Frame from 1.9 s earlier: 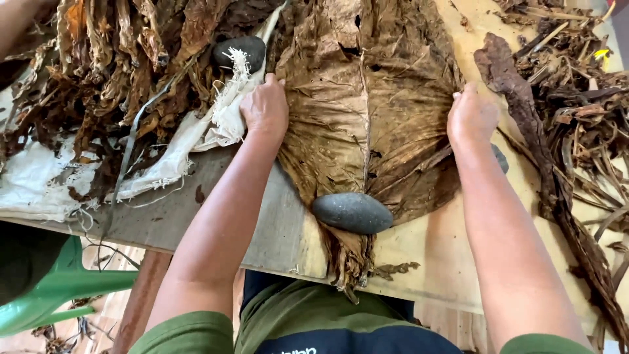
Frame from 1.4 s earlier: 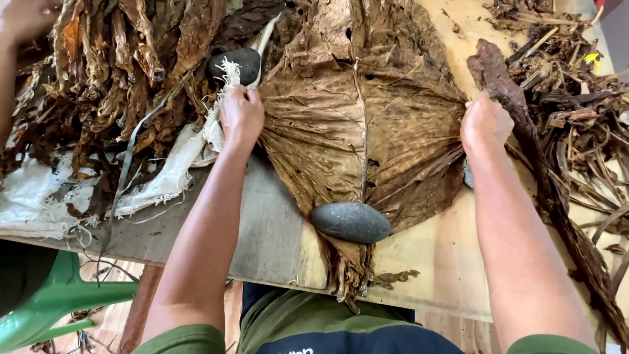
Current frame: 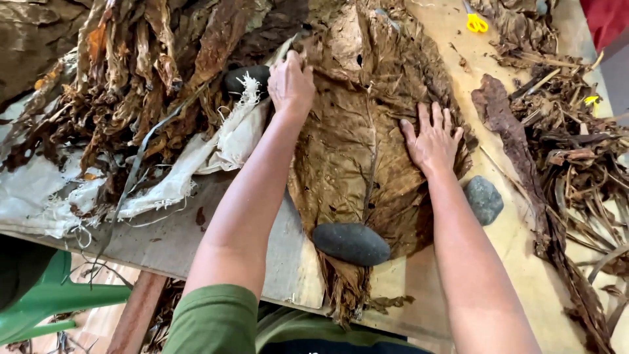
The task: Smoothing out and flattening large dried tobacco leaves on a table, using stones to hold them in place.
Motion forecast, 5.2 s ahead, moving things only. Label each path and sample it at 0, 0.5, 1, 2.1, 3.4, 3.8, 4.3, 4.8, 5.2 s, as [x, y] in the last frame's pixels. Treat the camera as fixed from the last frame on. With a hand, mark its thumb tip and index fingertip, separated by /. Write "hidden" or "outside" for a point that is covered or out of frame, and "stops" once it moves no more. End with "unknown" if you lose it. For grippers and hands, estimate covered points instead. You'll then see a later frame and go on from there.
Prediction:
large brown tobacco leaf: [371, 118] [365, 115] [367, 119] [367, 119] [364, 120] [362, 127] [369, 122] stops
tapered charcoal stone: [248, 80] [248, 80] [248, 80] [248, 80] [251, 67] [360, 85] [289, 123] [310, 137] [310, 137]
angular speckled grey stone: [482, 200] [482, 200] [482, 200] [433, 147] stops
left hand: [308, 70]/[300, 67] [286, 69]/[285, 50] [329, 91]/[321, 61] [389, 187]/[386, 142] [292, 129]/[274, 128] [294, 107]/[288, 114] [276, 107]/[266, 105] [325, 46]/[311, 50] [340, 40]/[318, 28]
right hand: [404, 119]/[423, 103] [405, 120]/[422, 105] [416, 119]/[426, 105] [419, 159]/[441, 127] [259, 85]/[260, 63] [361, 96]/[353, 85] [287, 151]/[291, 114] [403, 24]/[392, 22] [370, 32]/[390, 37]

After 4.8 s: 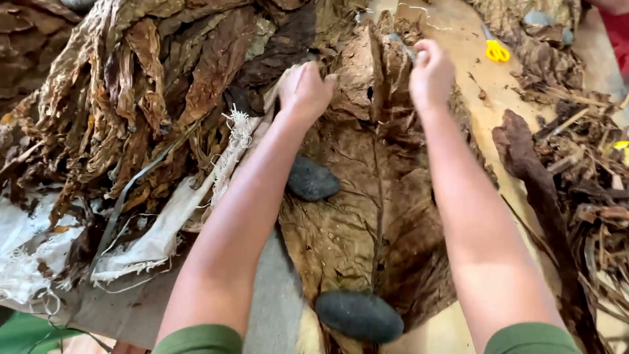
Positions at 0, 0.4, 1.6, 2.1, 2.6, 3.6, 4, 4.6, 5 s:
pale blue-grey stone: hidden [393, 44] [507, 107] [507, 107] [507, 107] [507, 107] [507, 107] [495, 98] [377, 44]
left hand: [335, 77]/[318, 79] [351, 68]/[327, 53] unknown
right hand: [422, 54]/[410, 50] [383, 57]/[405, 62] unknown

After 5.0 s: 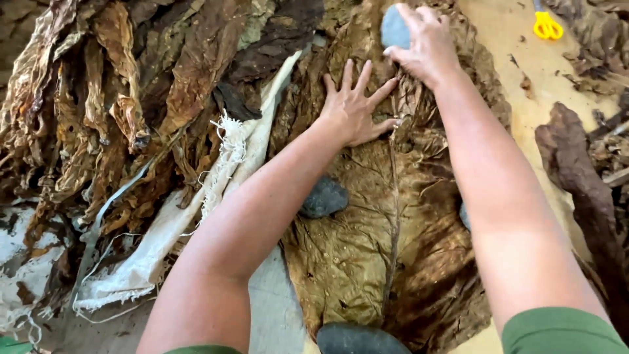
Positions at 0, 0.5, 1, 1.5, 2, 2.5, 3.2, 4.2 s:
large brown tobacco leaf: [393, 157] [393, 157] [393, 157] [393, 157] [379, 156] [381, 152] [384, 150] [392, 156]
angular speckled grey stone: [465, 215] [465, 215] [465, 215] [488, 213] outside [606, 180] [571, 303] [487, 167]
pale blue-grey stone: [396, 29] [429, 38] stops
left hand: [398, 122]/[395, 77] [406, 105]/[399, 68] [430, 96]/[428, 70] [441, 141]/[441, 104] [492, 134]/[494, 133] [519, 157]/[533, 145] [505, 152]/[552, 141] [540, 235]/[560, 167]
right hand: [386, 51]/outside [455, 62]/[463, 41] [503, 101]/[506, 109] [467, 226]/[497, 182] outside [587, 188]/[608, 136] [547, 316]/[557, 275] [545, 241]/[548, 246]

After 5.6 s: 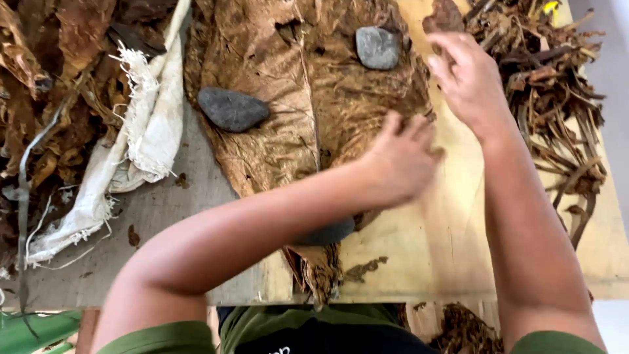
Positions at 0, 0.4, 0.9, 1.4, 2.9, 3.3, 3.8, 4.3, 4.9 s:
large brown tobacco leaf: [308, 74] [308, 74] [315, 83] [313, 74] [311, 85] [308, 83] [288, 107] [295, 135] [289, 117]
smooth oval dark stone: [326, 232] [316, 234] [320, 230] [316, 216] [311, 198] [318, 222] [297, 226] [368, 168] [305, 217]
left hand: [410, 182]/[440, 146] [314, 241]/[312, 204] [319, 258]/[317, 206] [321, 252]/[304, 194] [318, 231]/[298, 178] [316, 256]/[313, 202] [267, 242]/[277, 206] [281, 246]/[290, 239] [256, 193]/[265, 171]
right hand: [431, 59]/[426, 43] [403, 196]/[399, 190] [368, 182]/[367, 166] [388, 171]/[380, 162] [408, 234]/[401, 226] [403, 248]/[399, 236] [293, 258]/[285, 196] [367, 195]/[357, 155] [298, 218]/[290, 183]

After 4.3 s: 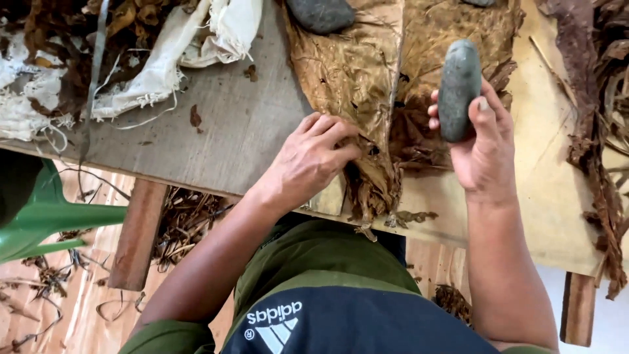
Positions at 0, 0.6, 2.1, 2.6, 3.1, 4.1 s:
large brown tobacco leaf: [401, 29] [407, 1] hidden outside outside outside
smooth oval dark stone: [459, 90] [374, 134] [390, 131] stops
left hand: [345, 156]/[356, 151] [341, 87]/[358, 65] unknown
right hand: [471, 103]/[456, 70] [388, 116]/[376, 87] outside outside outside [577, 60]/[568, 48]

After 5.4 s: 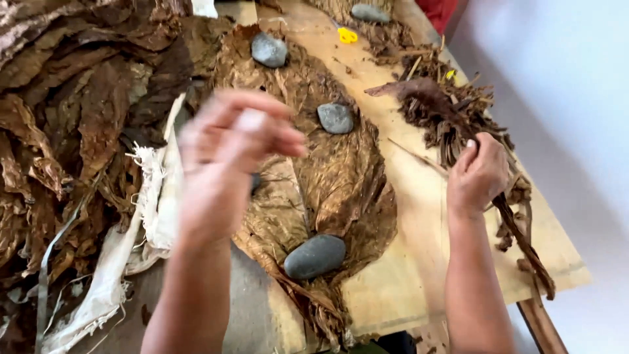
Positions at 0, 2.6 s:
long dark folded tobacco leaf: [477, 157] [284, 104]
left hand: [276, 125]/[288, 126] [202, 81]/[222, 74]

